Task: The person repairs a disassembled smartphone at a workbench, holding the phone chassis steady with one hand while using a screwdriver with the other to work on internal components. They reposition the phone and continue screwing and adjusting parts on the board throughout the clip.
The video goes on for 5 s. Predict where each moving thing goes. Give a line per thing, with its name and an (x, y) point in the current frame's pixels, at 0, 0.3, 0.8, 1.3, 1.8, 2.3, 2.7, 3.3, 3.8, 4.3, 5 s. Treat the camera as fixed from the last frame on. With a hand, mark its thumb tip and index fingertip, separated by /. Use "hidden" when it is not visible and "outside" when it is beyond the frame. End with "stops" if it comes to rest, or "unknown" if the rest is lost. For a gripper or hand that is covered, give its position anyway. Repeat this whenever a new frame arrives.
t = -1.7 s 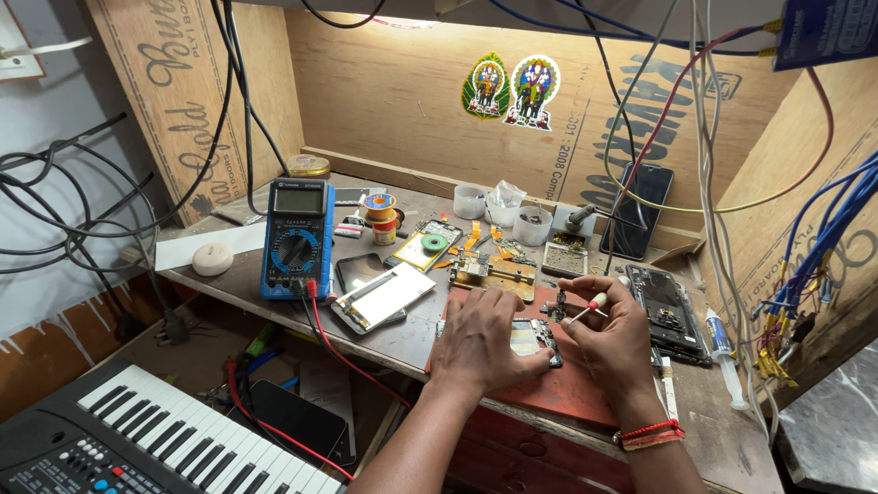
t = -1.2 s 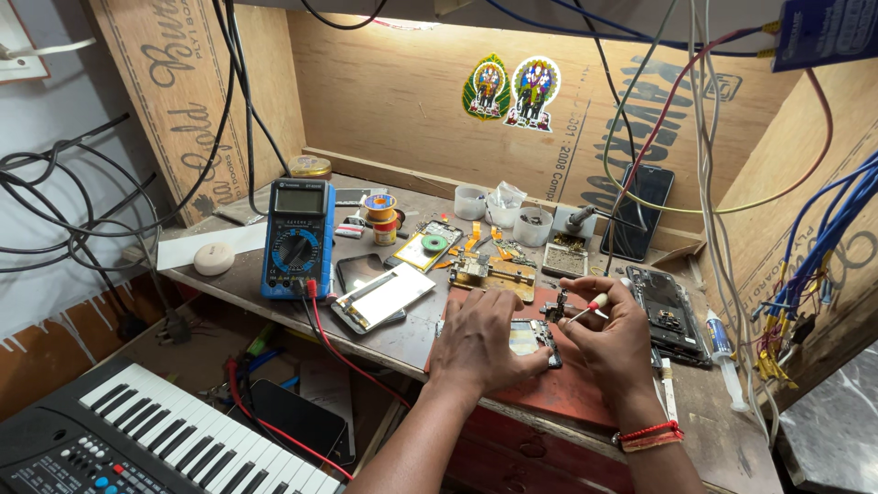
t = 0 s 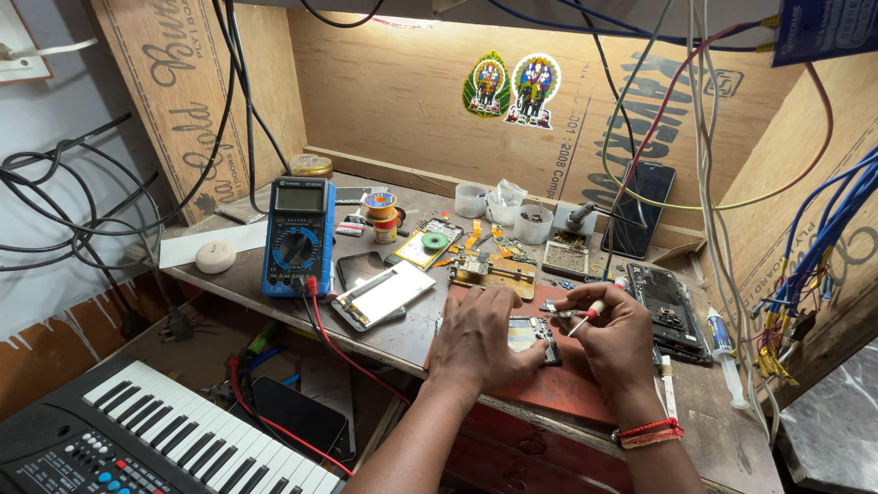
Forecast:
small red and cream screwdriver: (589, 316) (592, 308) (584, 306) (583, 307) (588, 305) (593, 299) (582, 304) (572, 308) (566, 314) (570, 313) (592, 310)
left hand: (543, 349)/(515, 309) (541, 348)/(513, 309) (541, 346)/(514, 309) (544, 359)/(530, 310) (549, 368)/(539, 311) (548, 371)/(542, 320) (551, 369)/(533, 308) (547, 368)/(526, 306) (547, 369)/(522, 308) (551, 366)/(523, 302) (546, 372)/(540, 329)
right hand: (568, 316)/(568, 299) (574, 303)/(573, 289) (554, 318)/(567, 282) (556, 321)/(569, 284) (559, 319)/(576, 285) (562, 318)/(590, 279) (554, 328)/(573, 287) (548, 342)/(556, 301) (546, 343)/(553, 307) (554, 342)/(554, 294) (591, 314)/(582, 292)

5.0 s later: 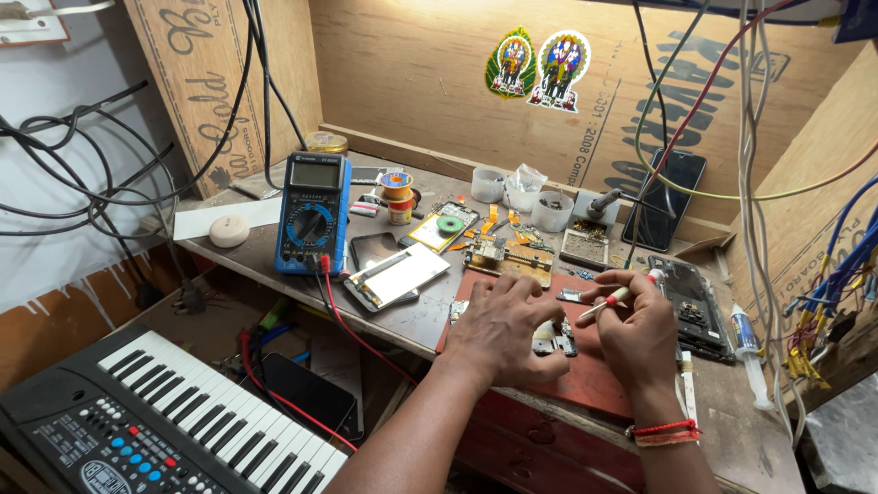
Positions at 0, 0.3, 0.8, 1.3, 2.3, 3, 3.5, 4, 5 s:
small red and cream screwdriver: (609, 301) (604, 301) (589, 306) (589, 307) (593, 307) (595, 300) stops
left hand: (557, 362)/(553, 317) (557, 358)/(556, 326) (557, 357)/(555, 322) (552, 351)/(554, 327) (557, 357)/(554, 331) (553, 344)/(536, 302) (555, 345)/(538, 310) (553, 344)/(545, 314) (560, 345)/(549, 315)
right hand: (607, 304)/(599, 281) (604, 304)/(591, 286) (592, 310)/(581, 303) (594, 310)/(581, 303) (597, 310)/(583, 304) (604, 304)/(588, 291) stops

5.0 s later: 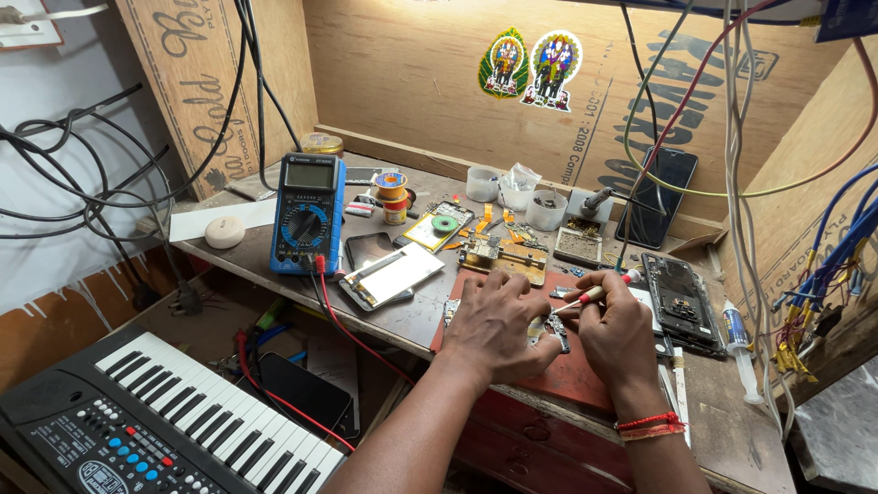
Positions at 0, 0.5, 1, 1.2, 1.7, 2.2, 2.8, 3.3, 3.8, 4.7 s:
small red and cream screwdriver: (586, 298) (586, 299) (586, 298) (603, 285) (612, 299) (600, 300) stops
left hand: (551, 342)/(541, 313) (553, 349)/(538, 298) (550, 345)/(538, 311) (551, 343)/(532, 296) (550, 344)/(539, 298) (551, 348)/(545, 303) (554, 349)/(555, 309) (552, 346)/(541, 305) (552, 346)/(541, 304) (552, 347)/(545, 312)
right hand: (594, 300)/(578, 288) (594, 301)/(578, 288) (597, 299)/(583, 282) (606, 274)/(603, 267) (589, 278)/(579, 280) (582, 289)/(572, 286) stops

